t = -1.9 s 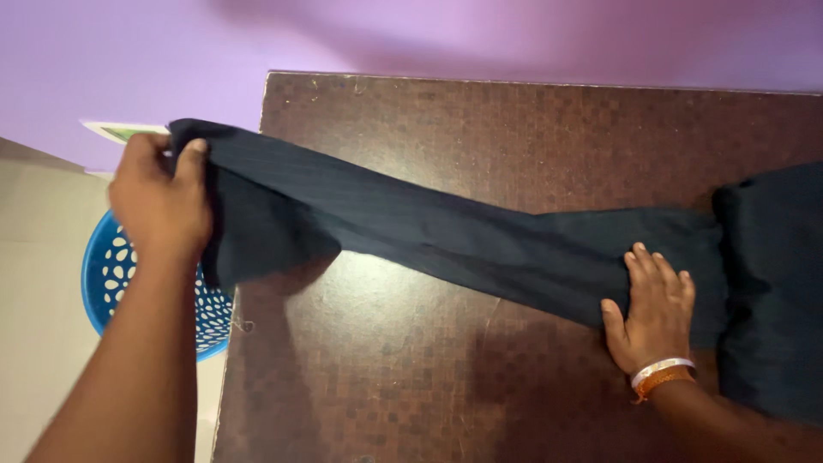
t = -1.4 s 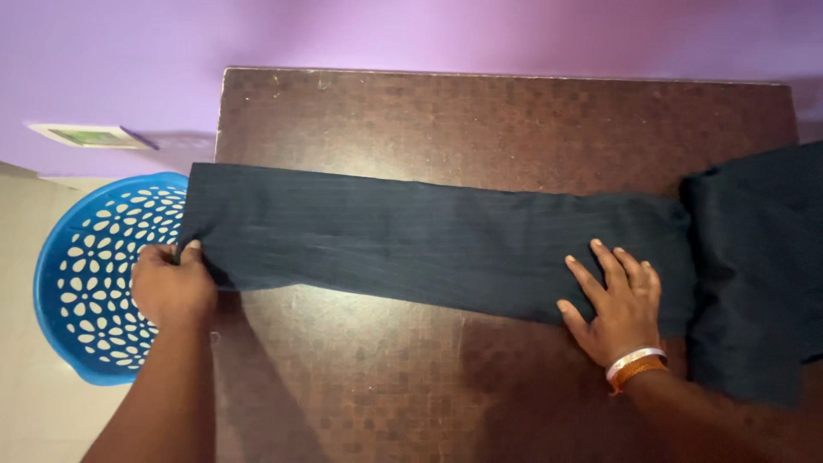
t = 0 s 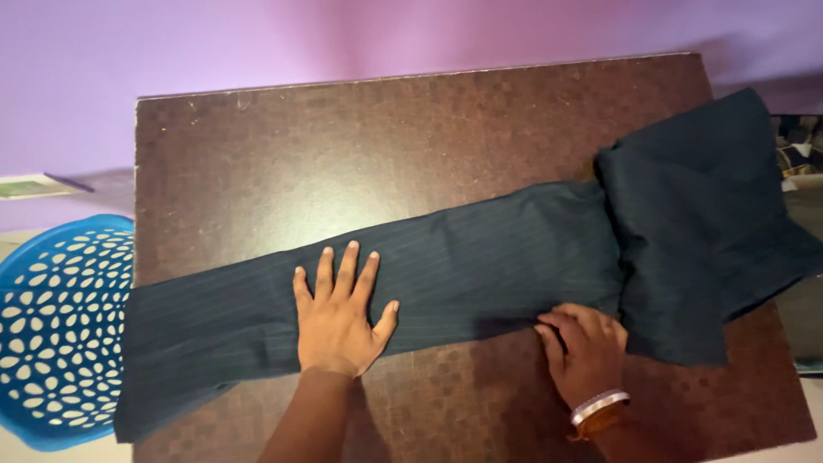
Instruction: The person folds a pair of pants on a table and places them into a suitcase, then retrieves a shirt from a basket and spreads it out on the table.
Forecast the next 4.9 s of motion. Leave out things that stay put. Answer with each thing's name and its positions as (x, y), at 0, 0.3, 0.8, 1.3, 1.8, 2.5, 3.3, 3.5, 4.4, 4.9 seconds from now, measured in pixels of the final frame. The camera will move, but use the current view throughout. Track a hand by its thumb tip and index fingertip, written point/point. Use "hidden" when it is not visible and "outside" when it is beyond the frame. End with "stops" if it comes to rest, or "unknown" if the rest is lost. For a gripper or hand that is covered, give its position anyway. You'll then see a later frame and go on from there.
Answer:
dark navy pinstriped pants: (502, 268) (498, 278) (481, 277) (475, 268) (471, 260) (469, 257) (481, 255) (481, 259) (503, 273) (500, 271)
left hand: (394, 303)/(372, 255) (395, 304)/(371, 250) (408, 288)/(366, 241) (379, 291)/(363, 240) (213, 328)/(206, 362) (113, 333)/(117, 320) (216, 343)/(225, 355) (181, 353)/(194, 337) (316, 371)/(333, 390) (404, 392)/(427, 403)
right hand: (540, 326)/(547, 316) (540, 345)/(547, 338) (524, 231)/(542, 187) (529, 223)/(546, 177) (532, 220)/(550, 173) (532, 217)/(550, 170) (618, 323)/(608, 322) (624, 302)/(621, 305) (624, 307)/(619, 300) (604, 311)/(610, 323)

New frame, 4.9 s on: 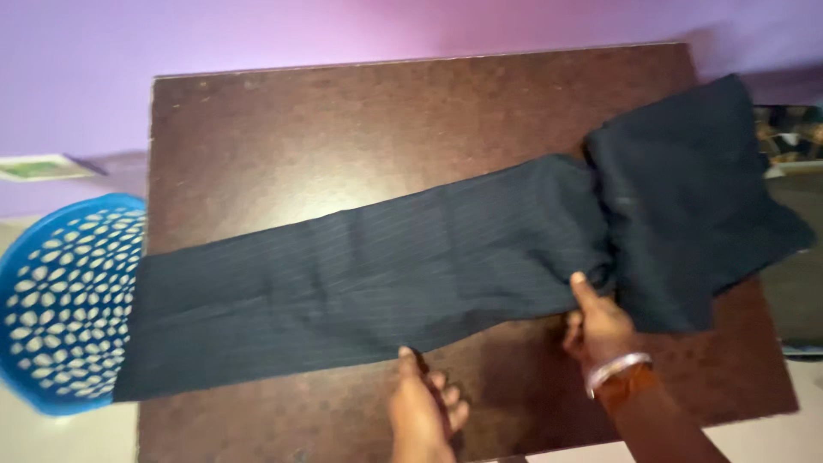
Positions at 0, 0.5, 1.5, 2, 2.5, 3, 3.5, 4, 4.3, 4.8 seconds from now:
dark navy pinstriped pants: (489, 251) (476, 252) (479, 274) (484, 278) (481, 272) (477, 281) (466, 275) (459, 274) (449, 271) (471, 273)
left hand: (402, 353)/(423, 364) (396, 290)/(360, 241) (393, 297)/(355, 239) (391, 302)/(355, 244) (381, 299)/(346, 245) (367, 295)/(335, 249) (177, 295)/(129, 269) (269, 272)/(237, 258) (122, 295)/(116, 292) (153, 330)/(101, 334)
right hand: (581, 281)/(587, 295) (639, 250)/(664, 249) (682, 215)/(720, 240) (656, 215)/(689, 233) (419, 328)/(415, 312) (539, 260)/(562, 221) stops

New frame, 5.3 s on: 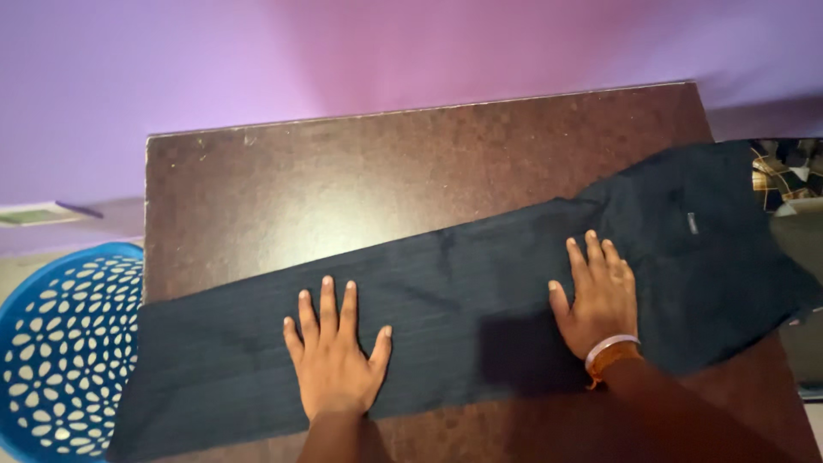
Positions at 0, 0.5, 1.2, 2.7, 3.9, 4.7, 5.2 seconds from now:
left hand: (384, 325)/(347, 281) (388, 329)/(345, 280) (388, 325)/(342, 273) (392, 327)/(346, 274) (386, 328)/(342, 275) (410, 301)/(382, 251) (409, 286)/(379, 235)
right hand: (553, 280)/(574, 236) (597, 205)/(614, 159) (686, 291)/(698, 245) (726, 297)/(751, 259) (464, 323)/(469, 270) (471, 326)/(479, 276) (472, 328)/(477, 278)

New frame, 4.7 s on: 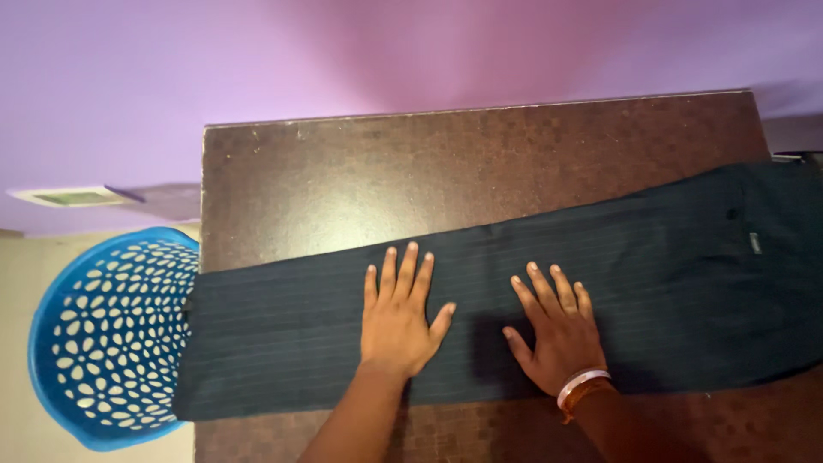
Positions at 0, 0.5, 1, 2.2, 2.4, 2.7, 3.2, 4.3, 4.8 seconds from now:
dark navy pinstriped pants: (527, 309) (527, 309) (527, 309) (527, 309) (527, 309) (527, 309) (527, 309) (486, 315) (502, 320)
left hand: (446, 298)/(420, 247) (445, 283)/(418, 231) (440, 261)/(416, 209) (387, 348)/(372, 291) (389, 349)/(375, 293) (387, 351)/(373, 292) (386, 360)/(371, 305) (149, 358)/(162, 343) (320, 346)/(310, 312)
right hand: (506, 327)/(516, 277) (507, 329)/(514, 279) (504, 332)/(513, 283) (526, 314)/(551, 275) (428, 339)/(437, 290) (468, 325)/(490, 281) (413, 343)/(426, 294) (416, 336)/(426, 288) (417, 334)/(429, 288)

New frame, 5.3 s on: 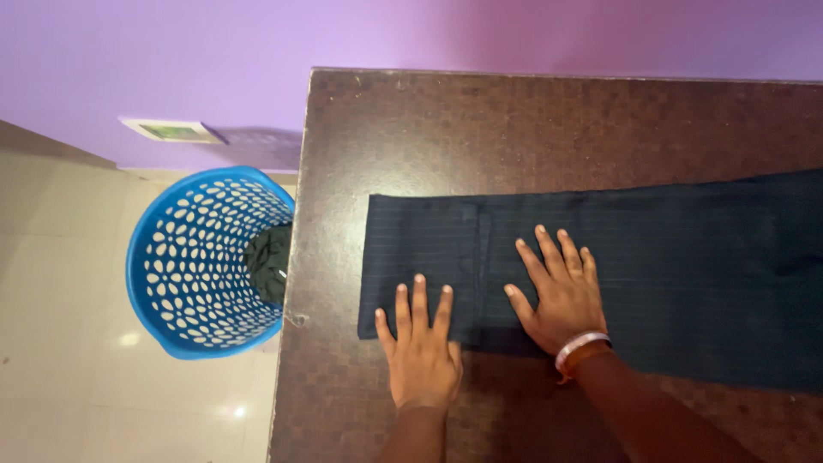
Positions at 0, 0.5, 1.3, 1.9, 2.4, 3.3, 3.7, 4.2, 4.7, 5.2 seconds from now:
dark navy pinstriped pants: (598, 280) (602, 274) (639, 267) (635, 256) (645, 255) (671, 255) stops
left hand: (447, 342)/(441, 283) (456, 343)/(448, 286) (455, 338)/(447, 278) (422, 328)/(392, 280) (419, 331)/(393, 278) (471, 308)/(443, 256) (431, 238)/(406, 191) (475, 234)/(447, 184) (506, 305)/(476, 262) (495, 304)/(468, 258)
right hand: (511, 288)/(522, 243) (456, 267)/(492, 257) (598, 270)/(634, 248) (536, 274)/(563, 230) (588, 250)/(617, 222) (592, 278)/(616, 230) (591, 279)/(611, 231) (587, 281)/(606, 232) (588, 279)/(607, 230) (623, 287)/(629, 232)

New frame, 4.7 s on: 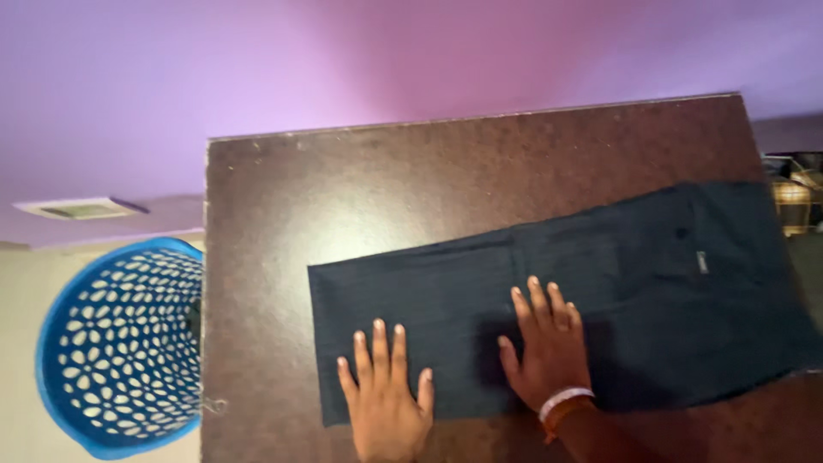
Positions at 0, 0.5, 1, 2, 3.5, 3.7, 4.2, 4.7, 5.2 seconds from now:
dark navy pinstriped pants: (566, 313) (566, 313) (566, 313) (566, 313) (573, 310) (571, 323) (607, 334) (596, 327) (598, 327)
left hand: (425, 367)/(395, 325) (416, 366)/(389, 320) (412, 368)/(387, 319) (417, 369)/(390, 325) (342, 342)/(289, 337) (331, 345)/(321, 345) (501, 369)/(481, 342) (557, 362)/(542, 310) (547, 394)/(523, 347)
right hand: (502, 337)/(517, 289) (536, 341)/(538, 288) (579, 282)/(592, 234) (694, 320)/(722, 283) (512, 354)/(515, 309) (507, 366)/(516, 317) (505, 342)/(481, 329) (697, 318)/(684, 296) (687, 328)/(697, 299)

